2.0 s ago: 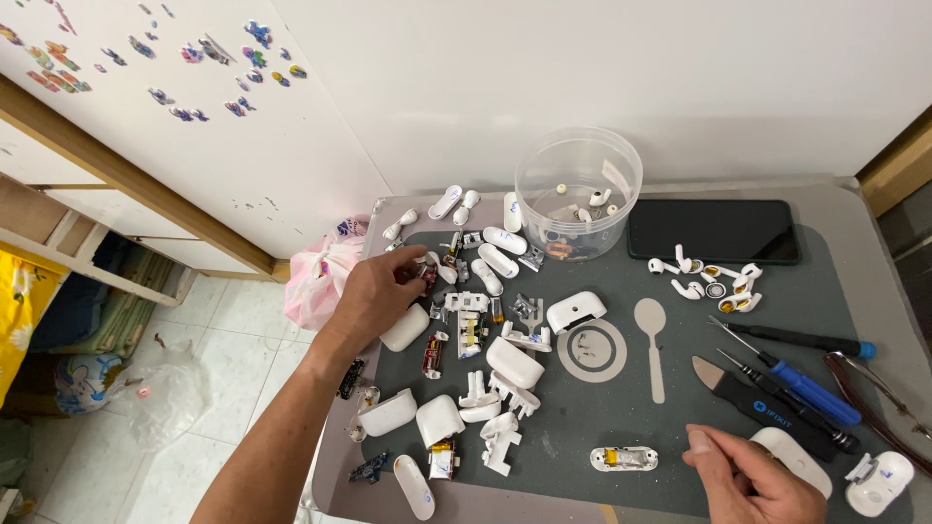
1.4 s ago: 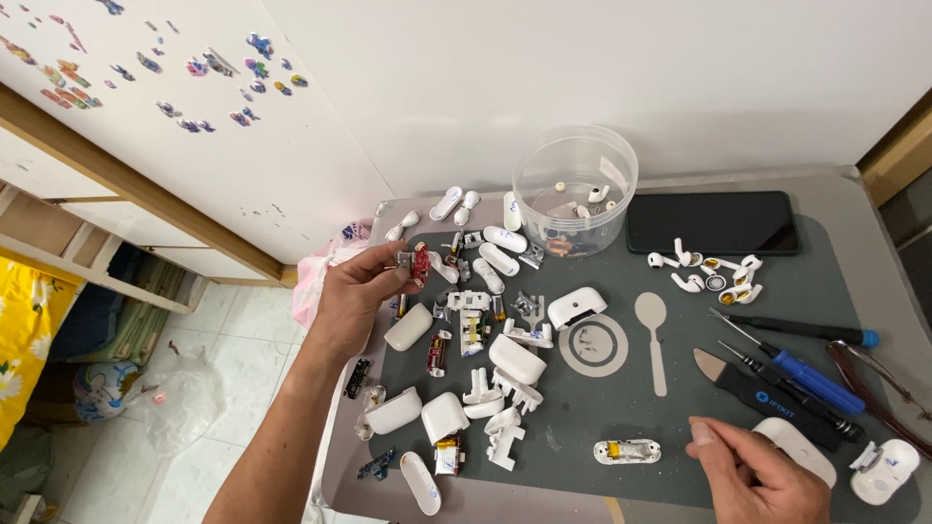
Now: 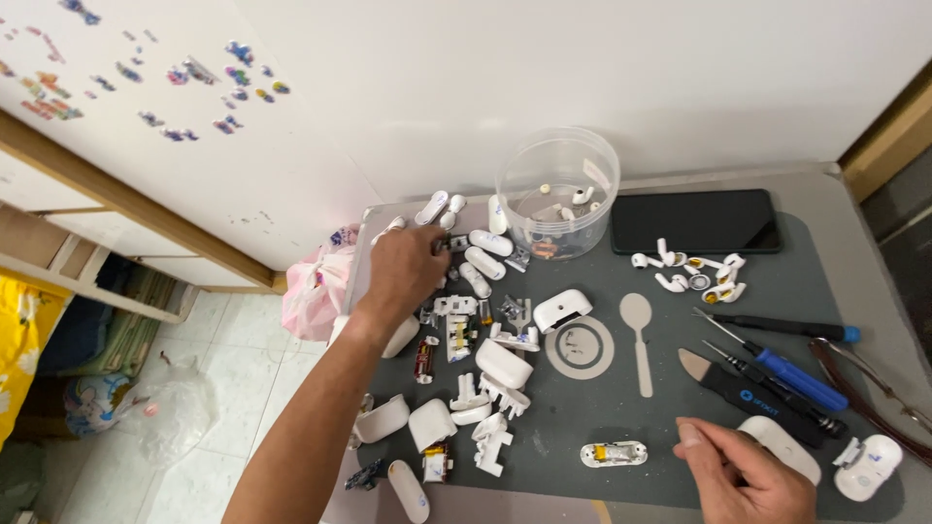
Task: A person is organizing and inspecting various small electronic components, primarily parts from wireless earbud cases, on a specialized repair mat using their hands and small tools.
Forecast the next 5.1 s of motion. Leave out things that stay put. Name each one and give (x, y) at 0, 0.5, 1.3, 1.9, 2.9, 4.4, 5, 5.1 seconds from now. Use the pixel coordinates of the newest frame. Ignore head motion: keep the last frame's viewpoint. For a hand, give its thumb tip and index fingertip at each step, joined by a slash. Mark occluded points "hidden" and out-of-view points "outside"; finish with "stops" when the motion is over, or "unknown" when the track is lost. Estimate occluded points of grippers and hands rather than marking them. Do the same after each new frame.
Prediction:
green circuit board: (441, 245) (437, 237) (432, 263) (416, 256) (655, 494) (675, 469) (587, 431) (584, 434)
left hand: (441, 252)/(445, 243) (423, 252)/(435, 231) (429, 274)/(429, 241) (412, 271)/(407, 246) (631, 510)/(633, 461) (685, 471)/(678, 453) (564, 440)/(569, 407) (562, 447)/(568, 413)
right hand: (684, 425)/(681, 415) (686, 427)/(681, 418) (683, 428)/(681, 419) (686, 427)/(684, 420) (688, 510)/(687, 484) (685, 503)/(684, 472) (651, 481)/(648, 458) (637, 477)/(635, 452)

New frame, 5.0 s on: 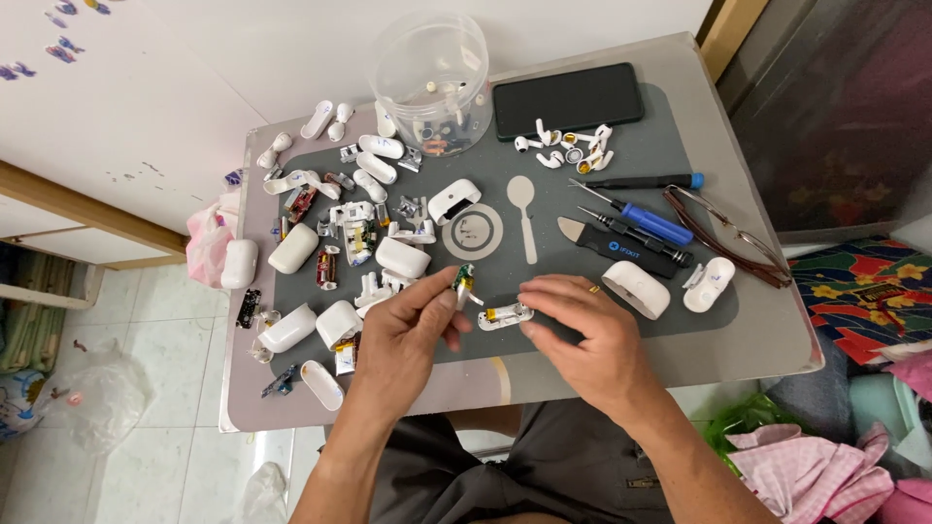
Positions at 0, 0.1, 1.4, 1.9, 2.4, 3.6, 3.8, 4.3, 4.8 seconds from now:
green circuit board: (465, 282) (462, 286) (436, 345) (439, 341) (458, 335) (512, 304) (512, 303) (504, 300) (512, 306)
silver battery with yellow tape: (502, 313) (502, 313) (493, 303) (457, 283) hidden (372, 263) stops
left hand: (448, 297)/(455, 272) (446, 304)/(454, 277) (438, 359)/(436, 334) (443, 365)/(433, 337) (456, 364)/(455, 332) (495, 323)/(510, 309) (497, 326)/(510, 308) (488, 311)/(492, 290) (495, 323)/(503, 301)
right hand: (525, 318)/(519, 297) (517, 320)/(511, 296) (492, 301)/(489, 295) (454, 289)/(453, 273) (528, 312)/(527, 284) (529, 325)/(526, 290) (530, 318)/(527, 289) stops

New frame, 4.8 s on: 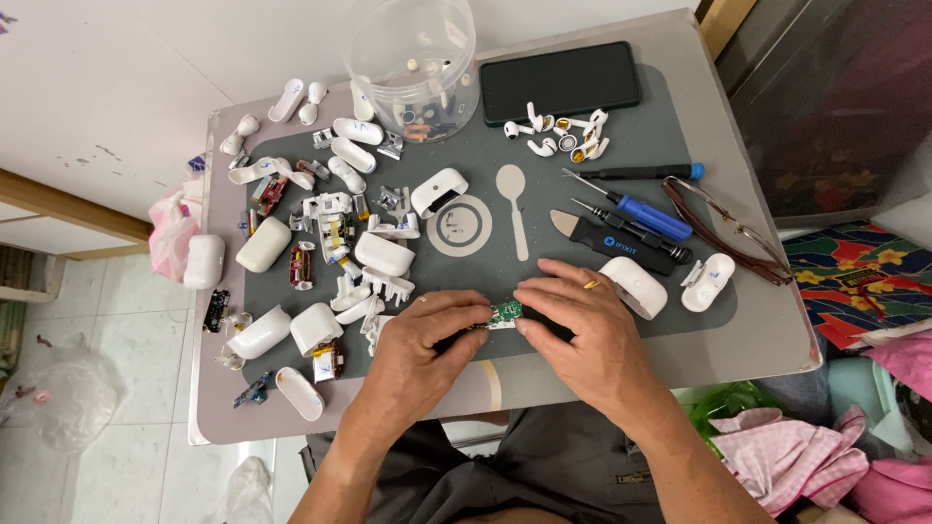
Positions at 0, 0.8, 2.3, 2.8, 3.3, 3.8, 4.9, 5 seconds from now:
left hand: (485, 331)/(493, 308) (489, 333)/(496, 294) (478, 337)/(488, 325) (476, 340)/(489, 328) (446, 340)/(456, 309) (471, 347)/(465, 303) (472, 336)/(476, 315) (480, 339)/(476, 313)
right hand: (518, 320)/(513, 294) (512, 322)/(516, 303) (511, 323)/(511, 307) (513, 324)/(509, 293) (581, 471)/(554, 435) (622, 492)/(596, 425) (520, 315)/(505, 297) (521, 315)/(506, 297)

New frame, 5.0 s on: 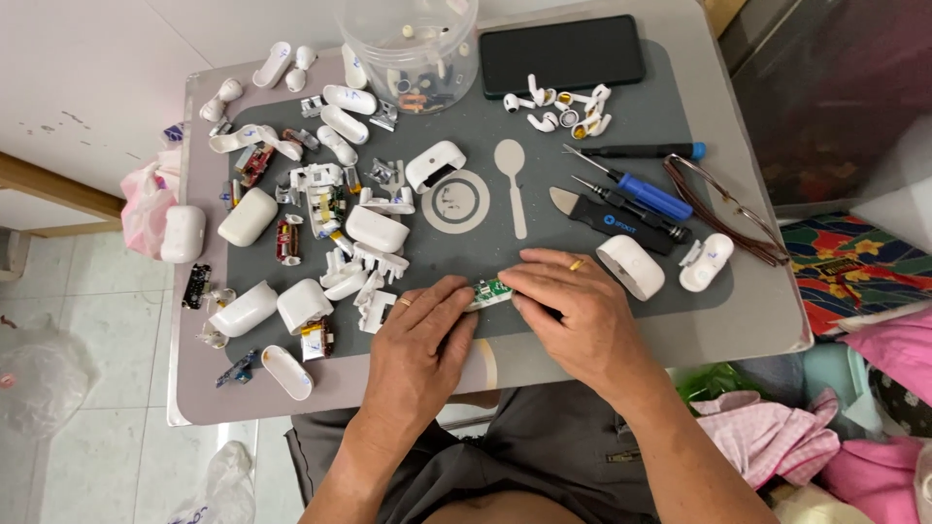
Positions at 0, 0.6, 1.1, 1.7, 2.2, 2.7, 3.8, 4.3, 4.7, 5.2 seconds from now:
black precision screwdriver: (635, 211) (635, 211) (635, 211) (635, 211) (635, 211) (630, 209) (680, 180) (601, 212) (605, 194) (546, 191)
right hand: (517, 292)/(502, 273) (509, 296)/(497, 267) (507, 296)/(496, 274) (518, 287)/(506, 271) (509, 286)/(504, 272) (668, 209)/(657, 212) (658, 169)/(654, 162) (575, 220)/(587, 205) (587, 200)/(590, 156) (526, 183)/(550, 168)

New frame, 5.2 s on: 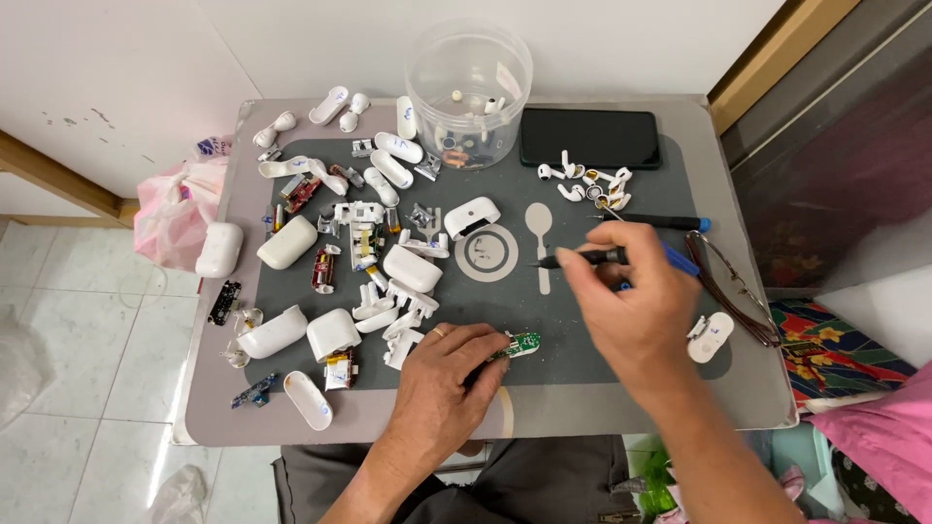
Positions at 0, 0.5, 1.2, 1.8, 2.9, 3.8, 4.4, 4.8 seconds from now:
black precision screwdriver: (582, 258) (545, 250) (547, 251) (548, 250) (717, 271) (647, 243) (570, 271) (568, 271)
blue-handled screwdriver: (676, 259) (676, 259) (676, 259) (676, 259) (676, 259) (638, 239) (554, 263) (553, 263)
left hand: (507, 358)/(509, 338) (507, 358)/(507, 338) (508, 358)/(510, 340) (507, 359)/(508, 336) (506, 363)/(499, 333) (502, 362)/(497, 333) (498, 356)/(493, 327) (498, 354)/(493, 326)
right hand: (566, 249)/(592, 240) (532, 243)/(554, 233) (534, 243)/(553, 233) (536, 242)/(556, 230) (719, 258)/(771, 236) (642, 245)/(634, 223) (579, 270)/(555, 256) (576, 271)/(553, 255)

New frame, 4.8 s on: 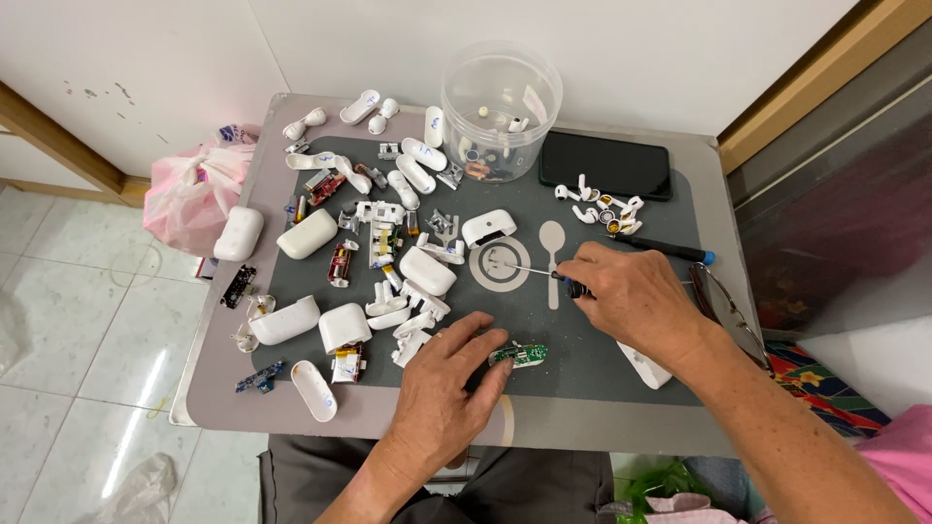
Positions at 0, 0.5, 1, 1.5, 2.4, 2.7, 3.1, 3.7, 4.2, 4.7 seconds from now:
black precision screwdriver: (577, 288) (586, 288) (657, 325) (696, 291) (780, 216) (714, 331) (641, 293) (614, 273) (625, 279) (646, 316)
blue-handled screwdriver: (566, 278) (577, 279) (625, 324) (670, 277) (687, 303) (687, 303) (687, 303) (687, 303) (687, 303) hidden
black screwdriver with blue cap: (666, 249) (666, 249) (666, 249) (666, 249) (736, 223) (743, 281) (628, 250) (597, 246) (605, 252) (617, 292)
left hand: (507, 361)/(504, 333) (508, 361)/(505, 333) (505, 360)/(503, 333) (512, 354)/(508, 337) (495, 365)/(494, 344) (497, 363)/(495, 342) (494, 363)/(493, 344) (494, 364)/(495, 345) (493, 363)/(494, 347) (562, 347)/(569, 276)
right hand: (584, 289)/(563, 272) (586, 289)/(568, 268) (623, 329)/(612, 310) (654, 281)/(647, 265) (724, 224)/(725, 173) (747, 267)/(727, 241) (606, 251)/(595, 254) (570, 247)/(575, 249) (577, 251)/(575, 253) (579, 305)/(602, 344)

